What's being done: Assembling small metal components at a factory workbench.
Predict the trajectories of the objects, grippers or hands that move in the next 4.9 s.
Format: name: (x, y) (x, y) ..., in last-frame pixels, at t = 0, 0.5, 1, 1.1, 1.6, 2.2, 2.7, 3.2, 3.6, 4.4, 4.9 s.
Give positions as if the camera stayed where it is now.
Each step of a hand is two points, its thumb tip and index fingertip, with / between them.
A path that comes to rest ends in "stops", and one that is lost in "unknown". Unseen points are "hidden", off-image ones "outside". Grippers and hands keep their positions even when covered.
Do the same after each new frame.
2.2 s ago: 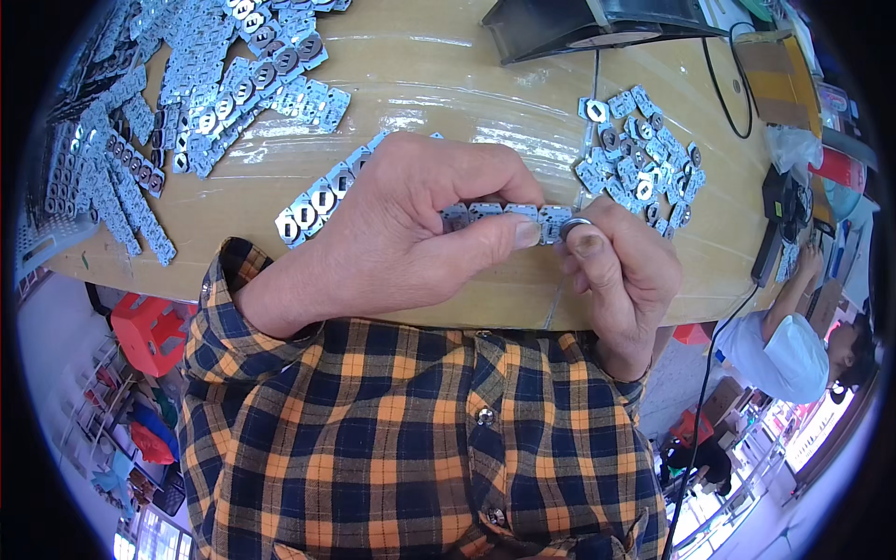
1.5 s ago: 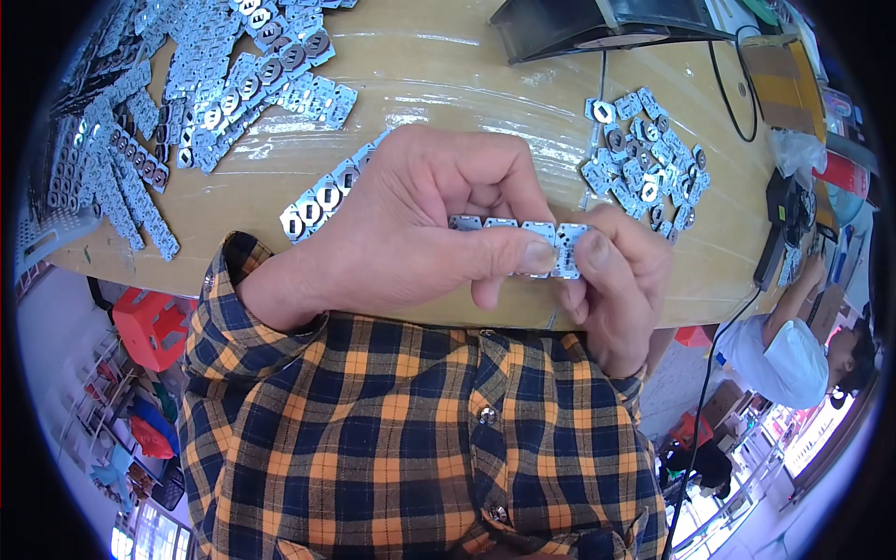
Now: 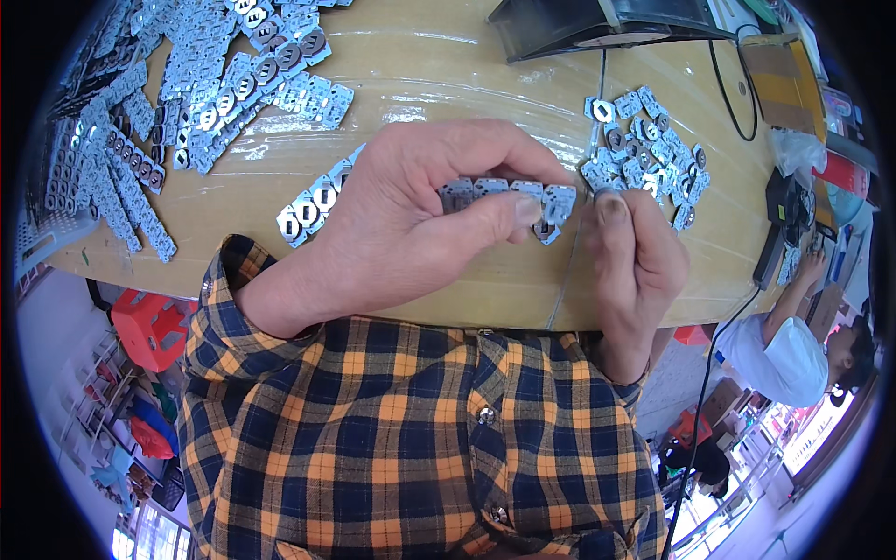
strip of small circuit boards: (504, 197) (508, 212) (520, 206) (511, 209) (547, 206) (548, 202) (523, 182) (525, 211) (538, 203) (519, 179) (524, 192)
single small circuit board: hidden hidden hidden (569, 243) (569, 221) (569, 223) (608, 181) hidden hidden hidden hidden
left hand: (535, 207)/(554, 187) (536, 229)/(546, 210) (541, 208)/(532, 186) (545, 218)/(538, 205) (519, 205)/(547, 186) (516, 198)/(545, 179) (526, 198)/(543, 178) (530, 224)/(548, 201) (538, 208)/(557, 196) (515, 196)/(538, 160) (514, 205)/(544, 182)
right hand: (606, 198)/(603, 219) (577, 226)/(562, 242) (563, 227)/(556, 237) (580, 222)/(562, 251) (588, 208)/(564, 240) (588, 208)/(568, 246) (621, 201)/(623, 220) (566, 229)/(559, 237) (602, 201)/(570, 252) (595, 211)/(558, 235) (592, 200)/(575, 247)

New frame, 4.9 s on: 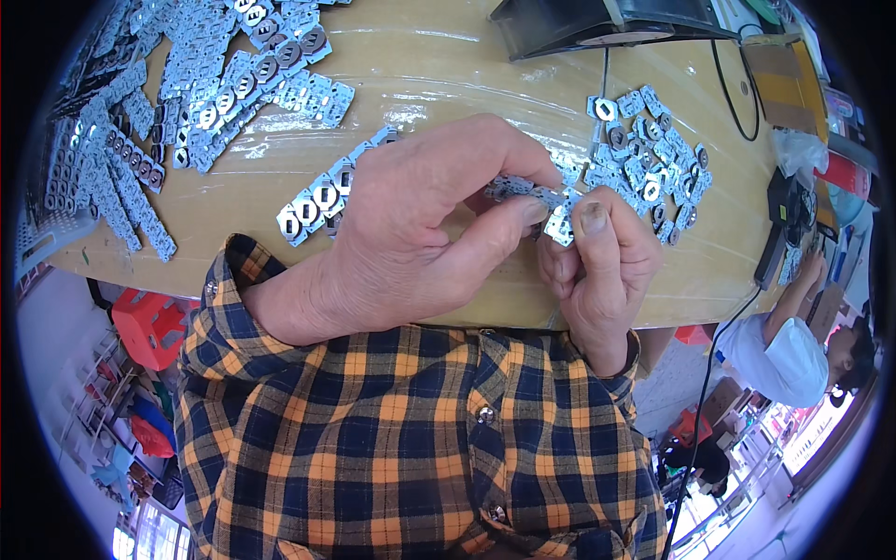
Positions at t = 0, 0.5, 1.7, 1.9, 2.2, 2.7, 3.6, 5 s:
strip of small circuit boards: (522, 189) (532, 216) (565, 245) (550, 215) (552, 211) (556, 215) (560, 226) (557, 233)
left hand: (513, 202)/(543, 179) (526, 223)/(554, 205) (550, 237)/(560, 209) (546, 221)/(555, 192) (530, 215)/(558, 193) (530, 217)/(555, 201) (545, 217)/(556, 194) (550, 207)/(556, 201)
right hand: (591, 198)/(575, 244) (607, 198)/(583, 228) (591, 227)/(571, 256) (611, 204)/(584, 234) (599, 210)/(569, 236) (600, 206)/(573, 233) (595, 217)/(562, 241) (593, 220)/(554, 255)

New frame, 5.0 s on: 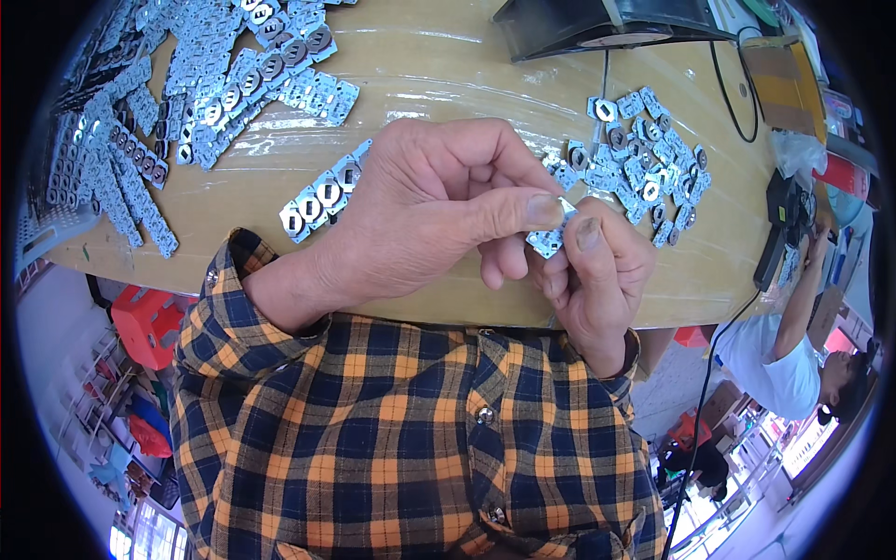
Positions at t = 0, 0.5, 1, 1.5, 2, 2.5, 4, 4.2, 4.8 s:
strip of small circuit boards: (552, 231) (564, 213) hidden hidden hidden hidden hidden hidden hidden
strip of small circuit boards: hidden hidden (394, 171) (394, 171) (414, 171) (440, 199) (541, 167) (574, 184) (582, 172)
button cell battery: hidden hidden (589, 251) (631, 183) (610, 186) (601, 207) hidden hidden hidden
left hand: (544, 205)/(550, 200) (535, 240)/(542, 209) (374, 152)/(371, 112) (359, 155)/(365, 124) (373, 150)/(376, 100) (420, 173)/(443, 136) (551, 199)/(560, 183) (535, 178)/(575, 163) (539, 173)/(579, 156)
right hand: (587, 218)/(548, 254) (593, 209)/(559, 243) (597, 249)/(568, 277) (635, 180)/(608, 202) (619, 183)/(586, 179) (613, 207)/(574, 222) (612, 186)/(582, 219) (606, 181)/(578, 201) (609, 182)/(585, 201)

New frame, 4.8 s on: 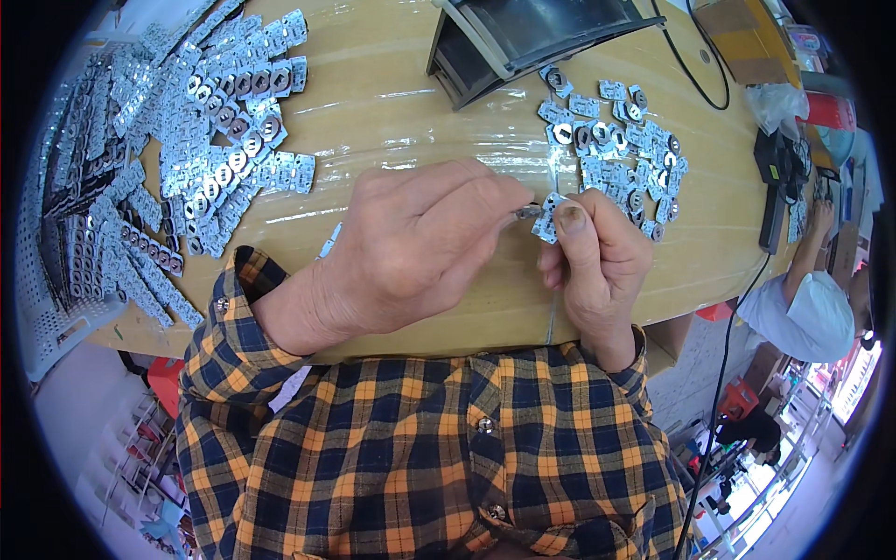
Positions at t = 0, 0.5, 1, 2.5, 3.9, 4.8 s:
strip of small circuit boards: (525, 211) (505, 219) (486, 226) (490, 222) (486, 218) (498, 229)
left hand: (490, 216)/(520, 195) (494, 216)/(521, 202) (506, 230)/(518, 211) (498, 224)/(514, 203) (511, 218)/(524, 195) (524, 227)/(522, 208)
right hand: (565, 206)/(548, 229) (565, 204)/(549, 233) (578, 216)/(571, 232) (568, 209)/(549, 246) (595, 210)/(591, 213) (543, 237)/(547, 247)

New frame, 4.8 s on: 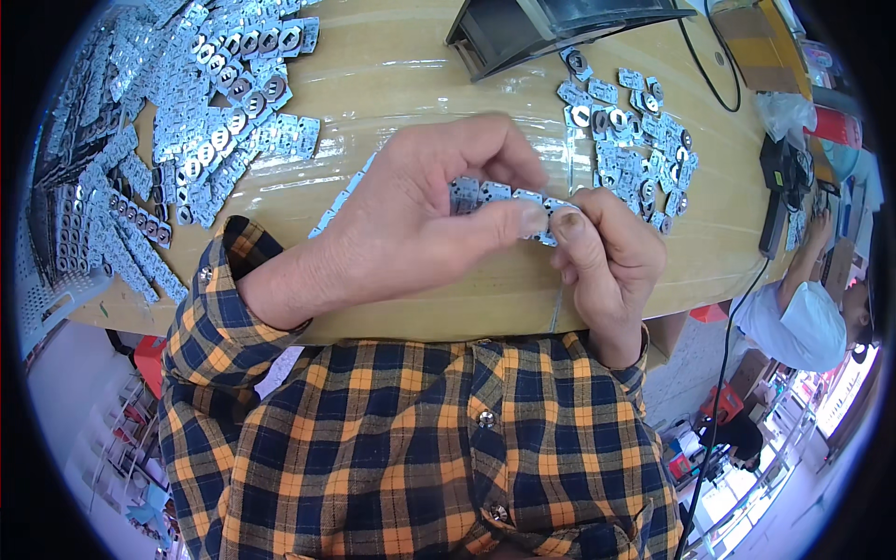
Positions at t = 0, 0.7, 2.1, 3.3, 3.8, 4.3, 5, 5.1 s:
strip of small circuit boards: (510, 206) (544, 196) (522, 203) (531, 184) (562, 244) (542, 215) (544, 193) (546, 196)
single small circuit board: hidden hidden hidden (569, 203) (582, 213) (527, 254) stops
left hand: (540, 204)/(537, 185) (518, 196)/(549, 179) (527, 210)/(524, 198) (514, 188)/(541, 165) (528, 231)/(566, 219) (530, 217)/(548, 194) (531, 199)/(547, 180) (523, 199)/(544, 180)
right hand: (554, 218)/(556, 229) (580, 193)/(562, 227) (573, 208)/(560, 226) (592, 189)/(574, 222) (615, 176)/(585, 202) (580, 206)/(559, 219) (600, 182)/(565, 224) (601, 184)/(565, 220)

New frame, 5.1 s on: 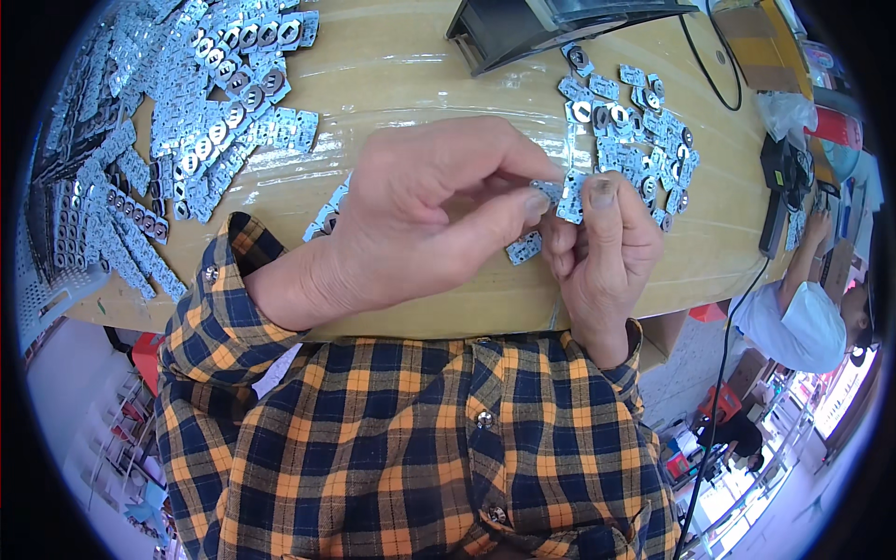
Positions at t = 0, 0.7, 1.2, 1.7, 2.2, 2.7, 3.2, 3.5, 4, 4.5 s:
strip of small circuit boards: (546, 192) (540, 182) (541, 202) (543, 183) (552, 213) (563, 222) (570, 205) hidden hidden hidden
strip of small circuit boards: (329, 210) (329, 210) (329, 210) (329, 210) (329, 210) (329, 210) (329, 210) (362, 190) (417, 161) (502, 223)
button cell battery: hidden hidden hidden hidden (582, 209) hidden hidden hidden (493, 247) (568, 205)
left hand: (523, 195)/(544, 176) (519, 188)/(538, 167) (519, 202)/(540, 189) (532, 182)/(543, 161) (542, 211)/(551, 193) (544, 222)/(562, 202) (540, 238)/(543, 197) (505, 179)/(494, 152) (392, 187)/(373, 151) (459, 209)/(473, 212)
right hand: (601, 181)/(564, 216) (593, 181)/(567, 217) (591, 177)/(567, 209) (623, 190)/(598, 201) (596, 213)/(567, 231) (593, 203)/(555, 237) (602, 186)/(570, 222) (636, 186)/(604, 209) (495, 248)/(488, 270) (580, 205)/(554, 221)

